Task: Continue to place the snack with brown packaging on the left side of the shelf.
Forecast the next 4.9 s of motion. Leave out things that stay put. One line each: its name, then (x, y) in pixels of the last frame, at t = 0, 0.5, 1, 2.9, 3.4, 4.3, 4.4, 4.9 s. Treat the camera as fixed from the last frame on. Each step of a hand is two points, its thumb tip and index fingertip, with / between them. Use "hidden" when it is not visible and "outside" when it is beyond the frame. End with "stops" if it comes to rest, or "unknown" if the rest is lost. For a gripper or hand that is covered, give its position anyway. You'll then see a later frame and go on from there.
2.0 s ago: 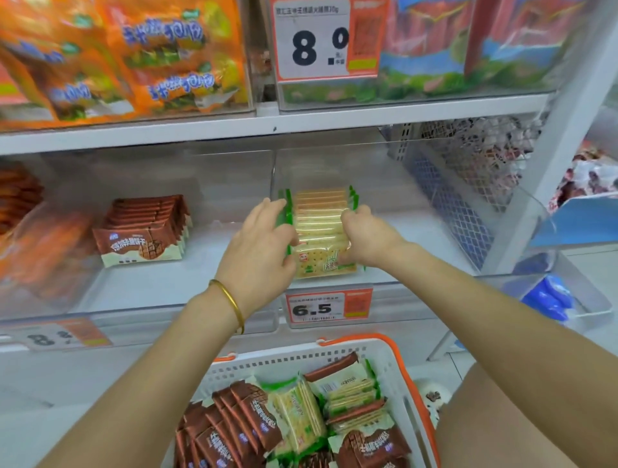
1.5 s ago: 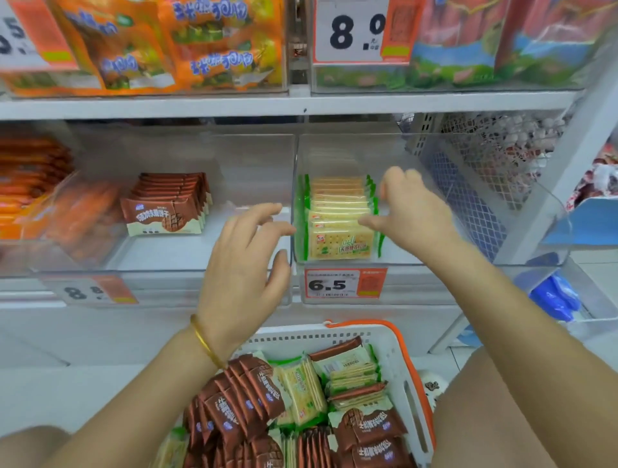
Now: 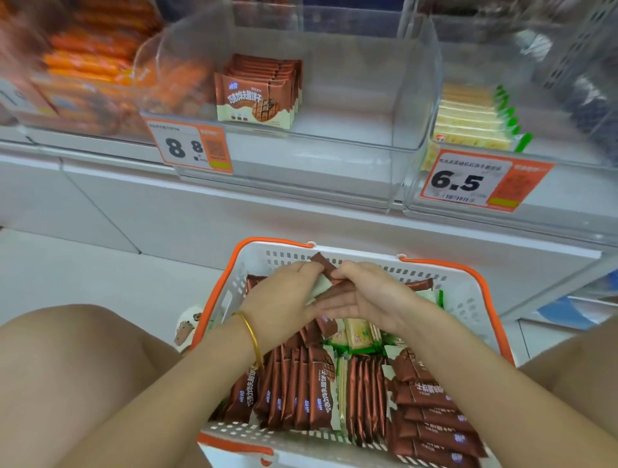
brown chocolate waffle packet: (327, 278) (239, 105) (252, 105) (238, 97) hidden hidden hidden hidden
brown chocolate waffle packet: hidden (313, 306) (313, 306) (299, 260) (234, 88) (252, 109) (251, 108) (233, 101)
left hand: (327, 300)/(330, 255) (199, 113)/(213, 82) (225, 131)/(225, 138) (283, 255)/(285, 231) (181, 68)/(182, 48) (235, 131)/(239, 140) (236, 133)/(239, 141) (251, 195)/(263, 192)
right hand: (328, 272)/(320, 280) (255, 113)/(267, 90) (257, 105)/(271, 83) (284, 233)/(270, 255) (257, 105)/(261, 69) (264, 115)/(287, 113) (265, 117)/(287, 115) (293, 225)/(296, 222)

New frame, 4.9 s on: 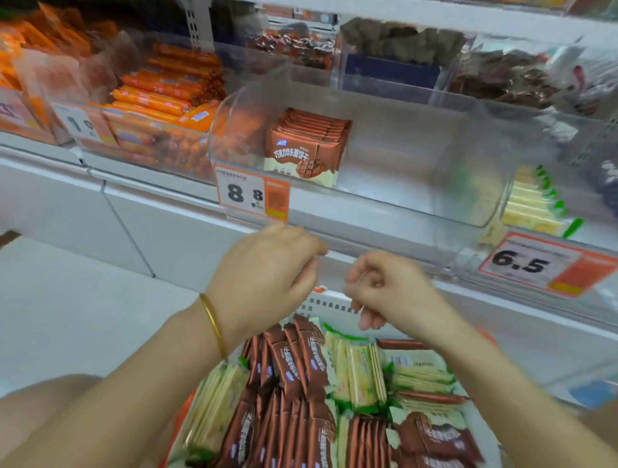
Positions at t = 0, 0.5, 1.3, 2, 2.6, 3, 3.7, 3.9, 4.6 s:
brown chocolate waffle packet: (315, 355) (310, 359) (319, 251) (303, 160) (295, 163) (298, 160) (298, 160) (298, 160) hidden
brown chocolate waffle packet: hidden hidden (309, 355) (309, 355) (309, 355) (309, 355) (306, 360) (313, 335) (325, 164)
left hand: (319, 257)/(322, 251) (308, 310)/(303, 304) (297, 236)/(305, 223) (293, 178)/(291, 183) (293, 180)/(291, 184) (306, 170)/(313, 157) (303, 290)/(302, 278) (318, 334)/(312, 293) (280, 141)/(272, 111)
right hand: (346, 286)/(351, 284) (296, 358)/(320, 340) (342, 279)/(350, 247) (309, 158)/(327, 146) (297, 165)/(324, 129) (336, 123)/(358, 122) (289, 363)/(319, 342) (307, 318)/(309, 329) (343, 179)/(355, 154)

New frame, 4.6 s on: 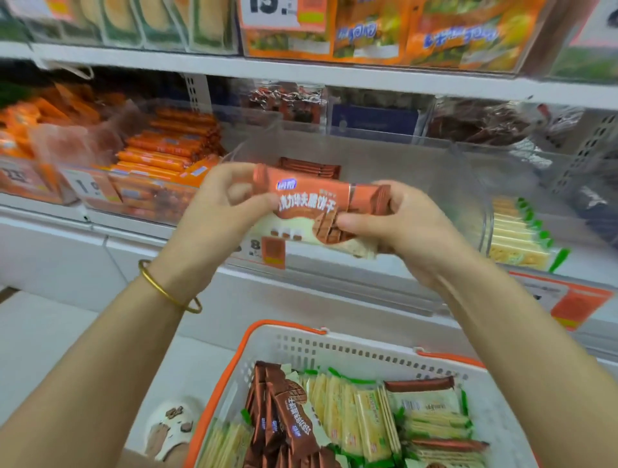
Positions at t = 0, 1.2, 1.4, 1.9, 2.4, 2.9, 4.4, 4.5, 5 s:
brown chocolate waffle packet: (317, 212) (288, 211) (289, 208) (289, 208) (289, 208) (289, 208) hidden hidden hidden
brown chocolate waffle packet: (299, 413) (299, 413) (299, 413) (288, 405) (312, 342) (295, 251) (288, 214) stops
left hand: (274, 197)/(266, 170) (288, 220)/(288, 231) (277, 228)/(280, 223) (283, 327)/(282, 319) (319, 378)/(308, 338) (279, 234)/(279, 210) (276, 322)/(278, 310) (272, 332)/(273, 315) (272, 328)/(278, 305)
right hand: (334, 228)/(344, 204) (296, 206)/(331, 201) (312, 160)/(343, 169) (270, 427)/(299, 382) (302, 332)/(292, 345) (321, 269)/(322, 246) (289, 362)/(290, 360) (284, 384)/(287, 357) (278, 403)/(274, 377)

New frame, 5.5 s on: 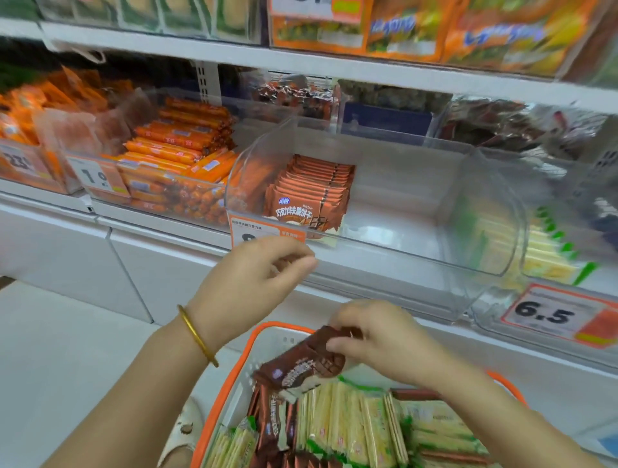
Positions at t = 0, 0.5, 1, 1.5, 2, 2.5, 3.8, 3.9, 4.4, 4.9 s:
brown chocolate waffle packet: (304, 363) (322, 206) (303, 215) (296, 216) (300, 220) (300, 220) (300, 220) (300, 220) hidden hidden
brown chocolate waffle packet: (277, 418) (277, 418) (277, 418) (277, 418) (277, 418) (271, 406) (313, 227) (319, 183) (298, 221) (300, 226)
left hand: (321, 256)/(319, 260) (301, 191)/(278, 150) (305, 228)/(299, 230) (301, 234)/(299, 235) (299, 286)/(299, 285) (278, 324)/(274, 310) (292, 215)/(283, 185) (272, 205)/(260, 171) (273, 252)/(279, 222) (272, 248)/(277, 239)
right hand: (321, 340)/(328, 339) (336, 199)/(343, 183) (313, 220)/(330, 209) (305, 219)/(327, 185) (302, 308)/(319, 309) (256, 390)/(276, 398) (322, 219)/(326, 213) (326, 175)/(335, 176) (295, 209)/(314, 197) (317, 205)/(327, 202)

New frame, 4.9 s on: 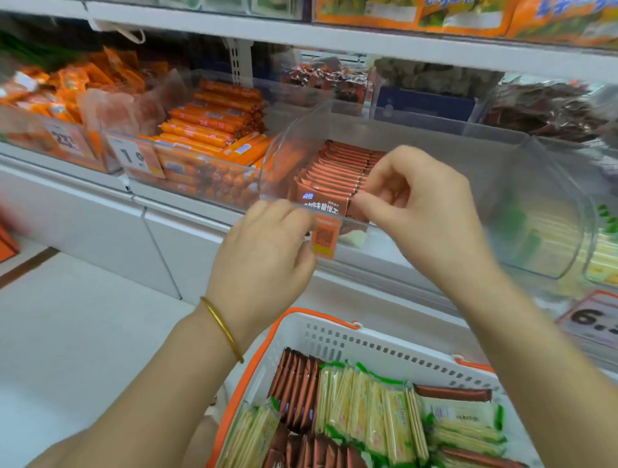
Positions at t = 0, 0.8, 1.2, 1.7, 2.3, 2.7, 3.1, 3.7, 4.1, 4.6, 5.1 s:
brown chocolate waffle packet: (311, 394) (309, 400) (312, 402) (339, 328) (357, 183) (328, 219) stops
brown chocolate waffle packet: hidden hidden hidden (309, 397) (309, 397) (309, 397) (309, 397) (309, 397) (305, 394) (315, 360) (384, 299)
left hand: (306, 238)/(311, 229) (301, 322)/(301, 304) (312, 329)/(311, 309) (324, 328)/(318, 312) (320, 233)/(321, 199) (312, 243)/(322, 215) (301, 249)/(311, 231) (302, 328)/(310, 301) (304, 319)/(312, 293) (311, 326)/(317, 295) (357, 274)/(365, 245)
right hand: (356, 195)/(368, 192) (322, 363)/(311, 358) (321, 368)/(314, 371) (368, 308)/(386, 315) (358, 187)/(372, 173) (325, 207)/(347, 194) (347, 201)/(368, 199) (315, 370)/(307, 356) (324, 364)/(315, 361) (331, 339)/(337, 340) (381, 285)/(387, 271)

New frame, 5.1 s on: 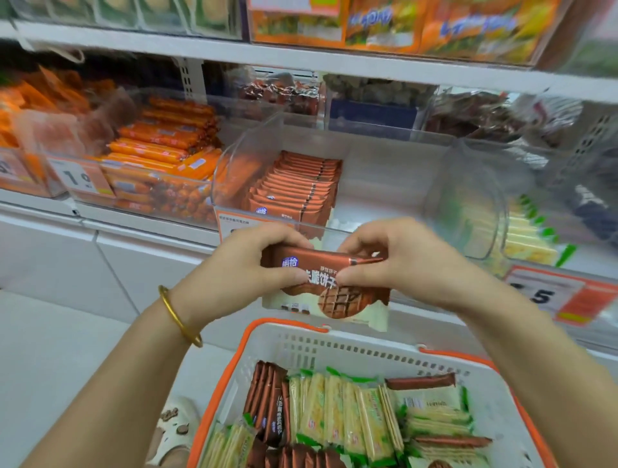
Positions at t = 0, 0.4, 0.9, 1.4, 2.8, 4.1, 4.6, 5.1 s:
brown chocolate waffle packet: (326, 287) (294, 199) (287, 233) (284, 233) (284, 233) hidden hidden hidden
brown chocolate waffle packet: (277, 405) (277, 405) (277, 405) (278, 403) (307, 276) (286, 230) (284, 237) (284, 237)
left hand: (312, 272)/(315, 243) (263, 250)/(265, 209) (257, 254)/(263, 212) (260, 345)/(266, 319) (282, 265)/(289, 228) (258, 246)/(258, 207) (258, 330)/(264, 305) (253, 331)/(257, 306)
right hand: (332, 278)/(336, 265) (298, 196)/(310, 191) (289, 202)/(306, 189) (284, 383)/(284, 377) (308, 279)/(311, 266) (286, 219)/(299, 191) (281, 379)/(282, 372) (287, 392)/(283, 379)

